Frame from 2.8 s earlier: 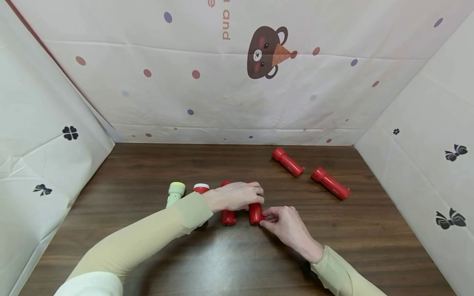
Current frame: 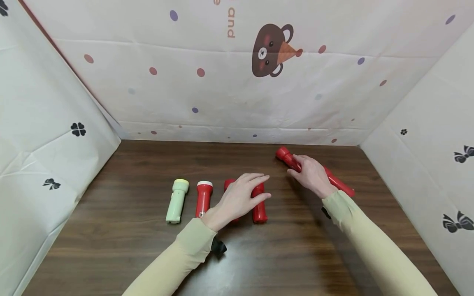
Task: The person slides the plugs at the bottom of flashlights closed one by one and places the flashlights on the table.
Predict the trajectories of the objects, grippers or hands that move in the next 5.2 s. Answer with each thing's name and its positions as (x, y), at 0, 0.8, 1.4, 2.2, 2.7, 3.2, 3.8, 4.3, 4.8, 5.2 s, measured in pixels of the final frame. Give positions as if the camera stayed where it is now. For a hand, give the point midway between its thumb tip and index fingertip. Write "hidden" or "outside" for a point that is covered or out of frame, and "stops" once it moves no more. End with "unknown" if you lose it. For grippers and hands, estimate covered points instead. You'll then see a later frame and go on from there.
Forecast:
red flashlight: (291, 161) (291, 161) (291, 161) (291, 161) (291, 158) (293, 159) (292, 160) (292, 163) (285, 168) (277, 175)
left hand: (271, 188) (279, 186) (282, 185) (285, 184) (289, 182) (293, 182) (290, 184) (292, 188) (284, 193) (277, 201)
right hand: (294, 163) (294, 161) (294, 161) (295, 161) (295, 159) (298, 160) (297, 162) (297, 165) (289, 172) (283, 180)

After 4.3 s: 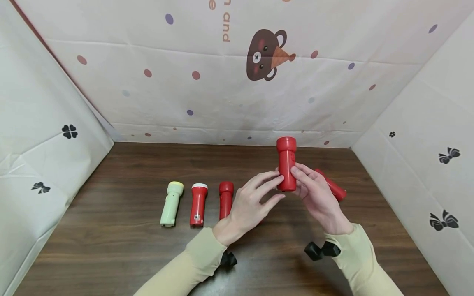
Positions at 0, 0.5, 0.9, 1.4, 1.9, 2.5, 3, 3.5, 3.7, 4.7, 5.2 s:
red flashlight: (287, 164) (280, 169) (273, 176) (269, 181) (268, 186) (265, 187) stops
left hand: (287, 189) (278, 194) (272, 202) (268, 205) (265, 209) stops
right hand: (291, 166) (284, 173) (278, 181) (273, 186) (271, 190) (267, 192) stops

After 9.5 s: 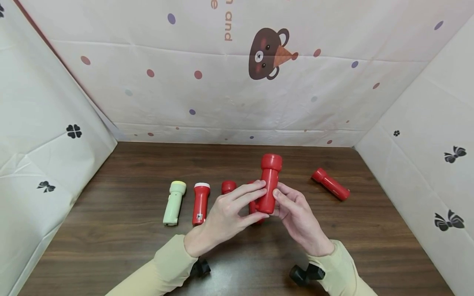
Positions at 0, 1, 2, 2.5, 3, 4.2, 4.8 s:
red flashlight: (270, 183) (266, 192) (268, 195) (271, 195) (276, 194) (286, 196) (286, 198)
left hand: (269, 207) (264, 187) (268, 181) (270, 179) (274, 179) (283, 182) (283, 187)
right hand: (270, 188) (269, 196) (270, 200) (273, 200) (279, 199) (289, 201) (287, 204)

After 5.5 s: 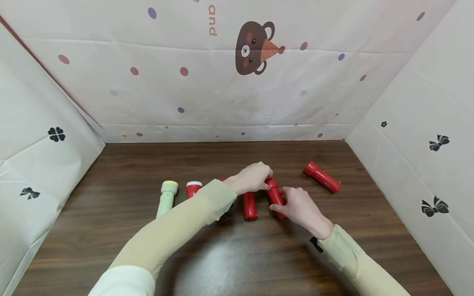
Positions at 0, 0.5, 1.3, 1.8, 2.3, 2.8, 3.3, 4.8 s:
left hand: (271, 188) (271, 188) (272, 186) (273, 186) (273, 186) (275, 180) (276, 178) (289, 187)
right hand: (277, 206) (278, 206) (278, 205) (278, 205) (278, 204) (282, 195) (292, 186) (322, 174)

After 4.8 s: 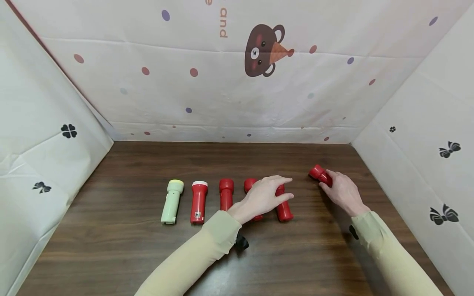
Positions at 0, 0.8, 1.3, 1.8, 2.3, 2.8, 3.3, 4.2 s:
red flashlight: (327, 179) (326, 178) (322, 177) (320, 177) (320, 175) (318, 173) (309, 174) (286, 179)
left hand: (295, 189) (306, 194) (314, 196) (319, 196) (321, 194) (320, 195) (309, 196) (285, 201)
right hand: (328, 178) (327, 178) (325, 175) (323, 173) (325, 170) (322, 170) (313, 172) (291, 177)

